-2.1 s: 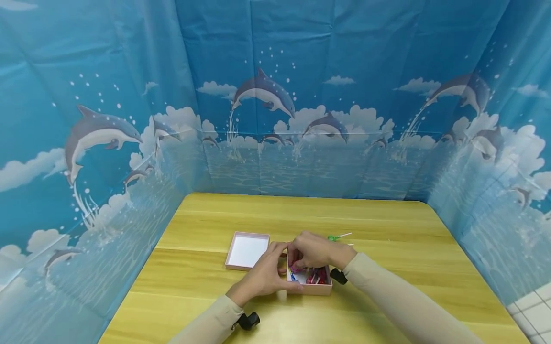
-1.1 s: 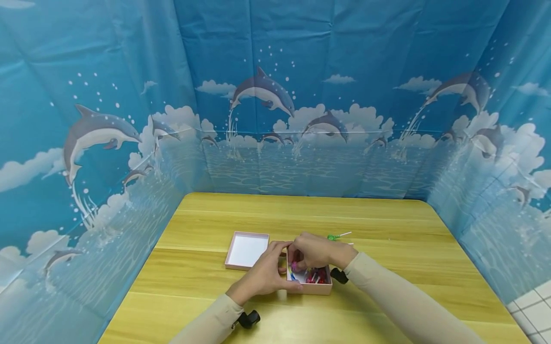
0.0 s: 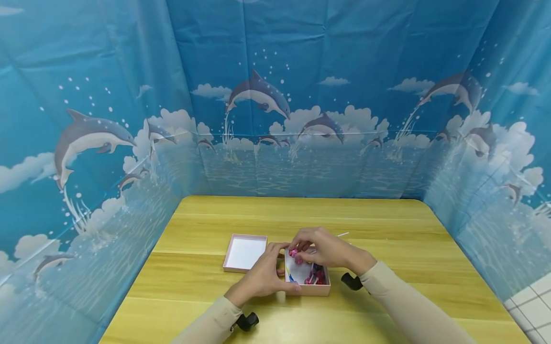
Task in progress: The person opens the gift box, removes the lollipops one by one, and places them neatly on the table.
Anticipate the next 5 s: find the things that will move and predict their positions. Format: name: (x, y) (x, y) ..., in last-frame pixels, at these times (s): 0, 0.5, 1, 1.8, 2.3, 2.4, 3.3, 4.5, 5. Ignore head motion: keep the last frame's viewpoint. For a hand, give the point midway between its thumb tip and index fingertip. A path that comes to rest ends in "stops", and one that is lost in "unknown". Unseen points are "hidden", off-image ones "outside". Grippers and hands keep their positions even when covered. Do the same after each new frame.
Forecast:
bright pink lollipop: (294, 253) (297, 247) (305, 244) (320, 242) (328, 243) (330, 245) (332, 251) stops
right hand: (301, 254) (304, 249) (314, 245) (328, 242) (335, 243) (338, 245) (340, 252) stops

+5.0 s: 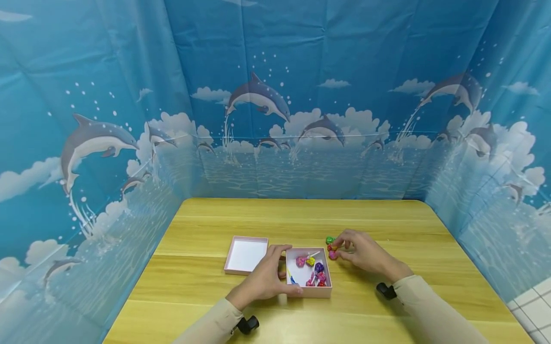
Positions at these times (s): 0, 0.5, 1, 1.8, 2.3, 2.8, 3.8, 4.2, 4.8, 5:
dark pink lollipop: (301, 261) (301, 261) (301, 261) (301, 261) (298, 264) (297, 267) (295, 271) (294, 270) (298, 264) (299, 262)
right hand: (342, 251) (335, 247) (323, 250) (305, 263) (302, 271) (302, 275) (300, 272) (300, 270) (303, 264) (305, 262)

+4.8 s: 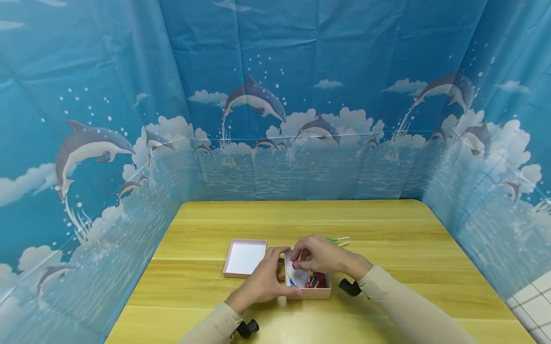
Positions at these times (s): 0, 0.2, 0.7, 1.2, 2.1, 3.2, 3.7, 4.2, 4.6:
dark pink lollipop: (296, 265) (298, 262) (301, 258) (307, 253) (320, 251) (331, 255) (335, 257) (336, 262) (335, 262)
right hand: (302, 264) (303, 262) (307, 258) (313, 255) (325, 252) (338, 254) (343, 256) (340, 261) (340, 261)

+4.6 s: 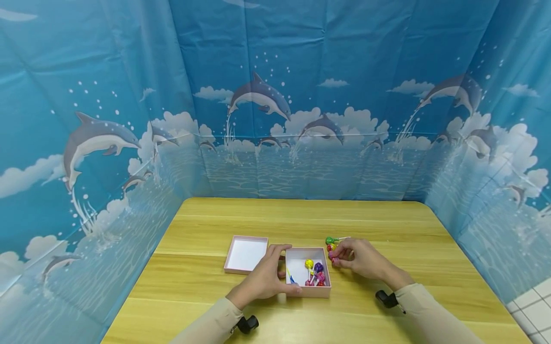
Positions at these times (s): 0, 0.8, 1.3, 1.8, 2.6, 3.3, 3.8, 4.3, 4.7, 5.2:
right hand: (341, 260) (340, 261) (340, 258) (331, 251) (312, 263) (304, 269) (306, 268) (309, 264) (311, 262) (312, 260)

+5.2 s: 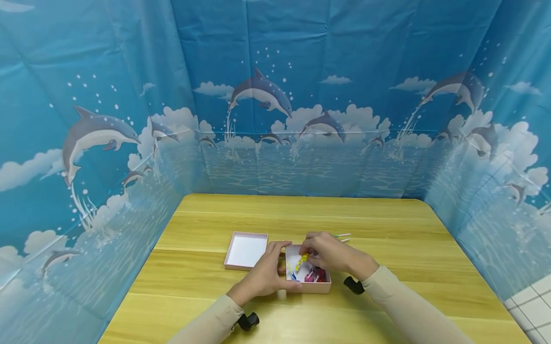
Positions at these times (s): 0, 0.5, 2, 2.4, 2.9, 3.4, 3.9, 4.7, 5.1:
yellow lollipop: (305, 257) (305, 257) (320, 247) (326, 238) (330, 236) (334, 246) (339, 259) (339, 270) (339, 269)
right hand: (312, 257) (312, 257) (326, 247) (332, 237) (336, 236) (342, 245) (346, 258) (344, 272) (344, 269)

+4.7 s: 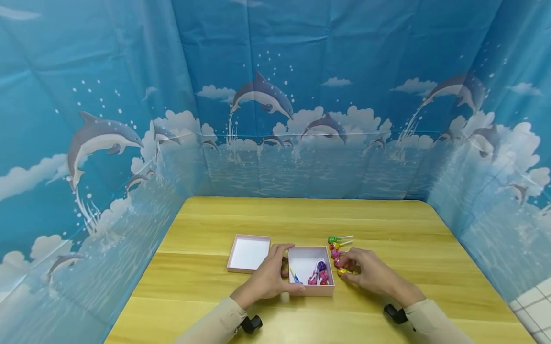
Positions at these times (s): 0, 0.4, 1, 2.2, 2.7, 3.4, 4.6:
right hand: (347, 274) (347, 271) (346, 259) (311, 266) (307, 282) (306, 280) (304, 272)

